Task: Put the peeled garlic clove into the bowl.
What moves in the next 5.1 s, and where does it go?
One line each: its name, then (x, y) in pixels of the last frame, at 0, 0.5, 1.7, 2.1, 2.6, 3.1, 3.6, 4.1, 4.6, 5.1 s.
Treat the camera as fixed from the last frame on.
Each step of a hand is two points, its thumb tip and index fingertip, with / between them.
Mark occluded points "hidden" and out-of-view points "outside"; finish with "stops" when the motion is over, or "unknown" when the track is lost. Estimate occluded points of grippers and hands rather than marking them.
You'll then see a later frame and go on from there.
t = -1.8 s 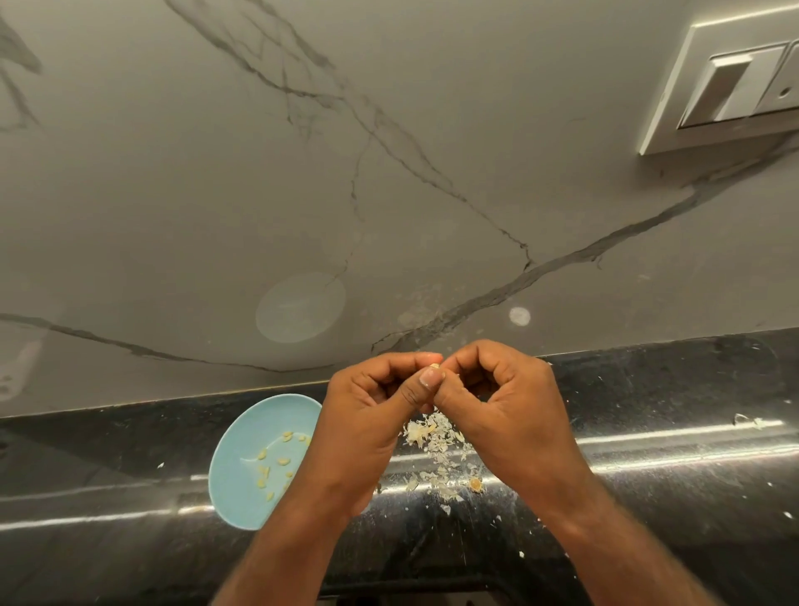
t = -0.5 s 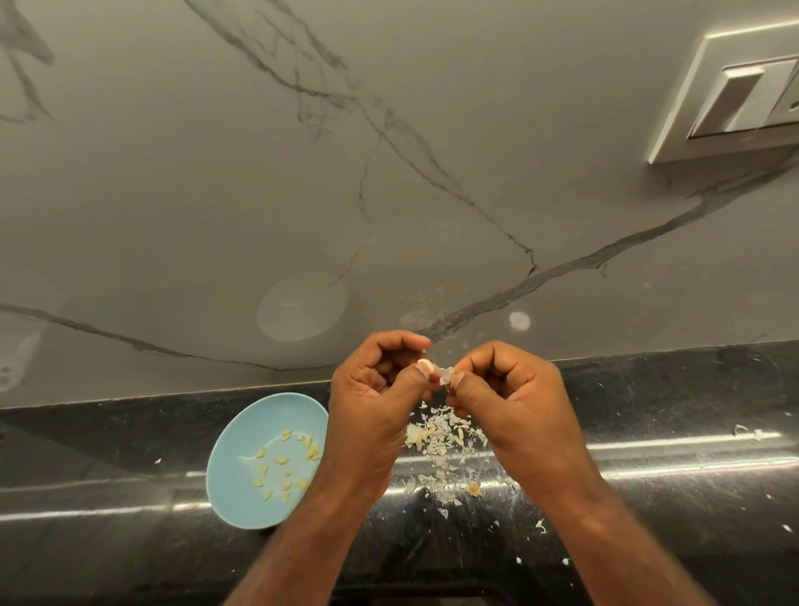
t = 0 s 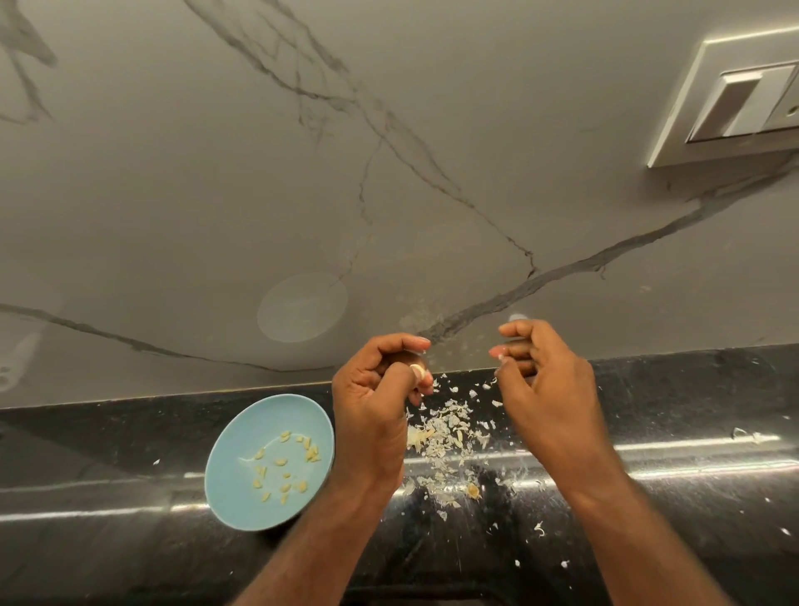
garlic clove: (418, 371) (437, 371) (447, 388) (445, 397) (385, 421) (337, 441) (298, 456) stops
left hand: (409, 369)/(435, 348) (438, 371)/(448, 361) (453, 394)/(441, 341) (440, 395)/(425, 355) (406, 426)/(417, 431) (375, 482)/(384, 490) (392, 455)/(391, 455) (420, 446)/(425, 423) (395, 437)/(382, 411) (416, 433)/(400, 403)
right hand: (502, 358)/(495, 334) (522, 348)/(512, 337) (452, 393)/(448, 388) (454, 413)/(442, 394) (420, 410)/(415, 417) (284, 455)/(303, 457) (414, 438)/(396, 419) (431, 410)/(434, 419) (398, 405)/(395, 392) (495, 389)/(495, 374)

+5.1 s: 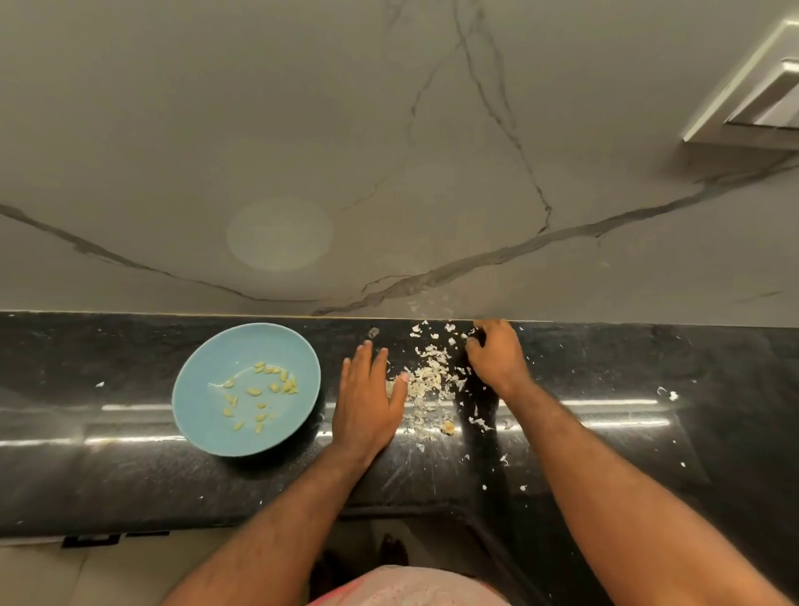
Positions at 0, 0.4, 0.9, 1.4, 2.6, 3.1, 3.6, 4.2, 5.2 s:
pile of garlic peels: (432, 381) (426, 392) (440, 408) (439, 425) (460, 424) (451, 425) (471, 432) (447, 448) (457, 446)
left hand: (401, 373)/(385, 344) (397, 372)/(381, 342) (437, 419)/(429, 386) (436, 424)/(436, 395) (425, 412)/(424, 405) (406, 380)/(394, 358) (430, 393)/(418, 371) (396, 509)/(432, 529) (437, 395)/(474, 403)
right hand: (475, 339)/(475, 326) (431, 328)/(426, 319) (464, 391)/(461, 375) (454, 409)/(451, 408) (420, 348)/(413, 331) (468, 373)/(461, 370) (497, 449)/(491, 415) (424, 433)/(425, 394) (418, 406)/(439, 434)

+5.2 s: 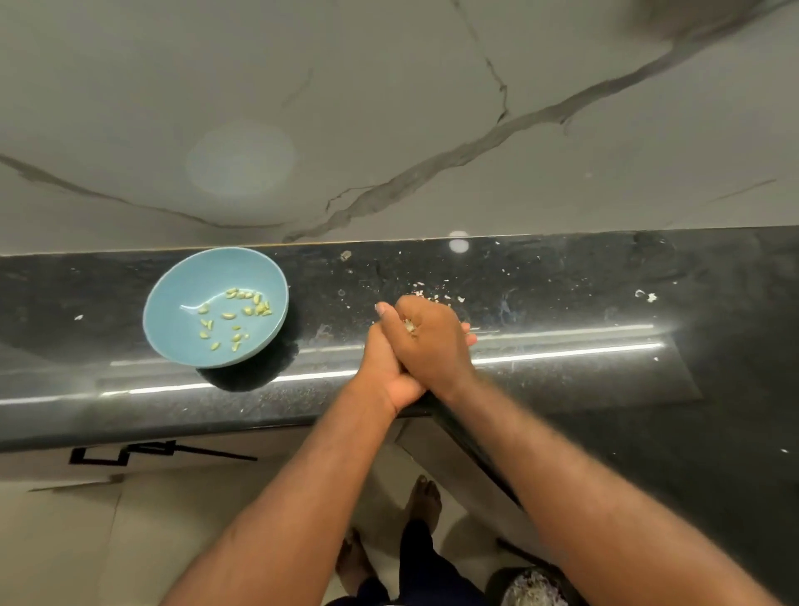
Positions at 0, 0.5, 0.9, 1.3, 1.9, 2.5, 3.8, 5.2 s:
pile of garlic peels: (411, 327) (427, 340) (425, 339) (401, 338) (360, 346) (398, 399) (424, 432) (420, 435)
left hand: (405, 300)/(443, 305) (427, 325)/(440, 324) (425, 327)/(433, 322) (403, 316)/(413, 314) (366, 317)/(370, 317) (411, 378)/(426, 378) (416, 420)/(447, 434) (413, 423)/(443, 427)
right hand: (384, 307)/(406, 333) (412, 335)/(422, 339) (413, 334)/(421, 337) (466, 306)/(460, 300) (379, 315)/(386, 285) (434, 301)/(430, 308) (451, 316)/(447, 313) (451, 403)/(427, 400)

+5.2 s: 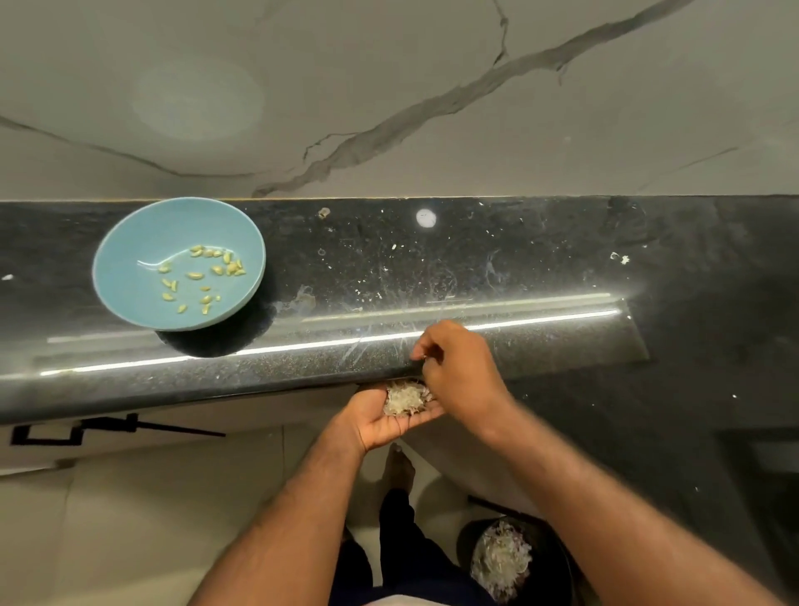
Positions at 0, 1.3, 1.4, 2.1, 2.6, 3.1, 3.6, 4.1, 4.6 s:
pile of garlic peels: (404, 399) (382, 414) (390, 411) (396, 443) outside outside outside outside outside
left hand: (397, 387)/(428, 390) (390, 395)/(417, 392) (395, 395)/(425, 398) (405, 405)/(430, 412) (564, 583)/(588, 596) outside (528, 574)/(524, 585) (533, 600)/(523, 598) outside
right hand: (439, 363)/(416, 361) (398, 386)/(398, 391) (427, 349)/(421, 357) (449, 429)/(445, 424) (564, 581)/(564, 569) outside outside (550, 604)/(541, 590) outside/(542, 591)

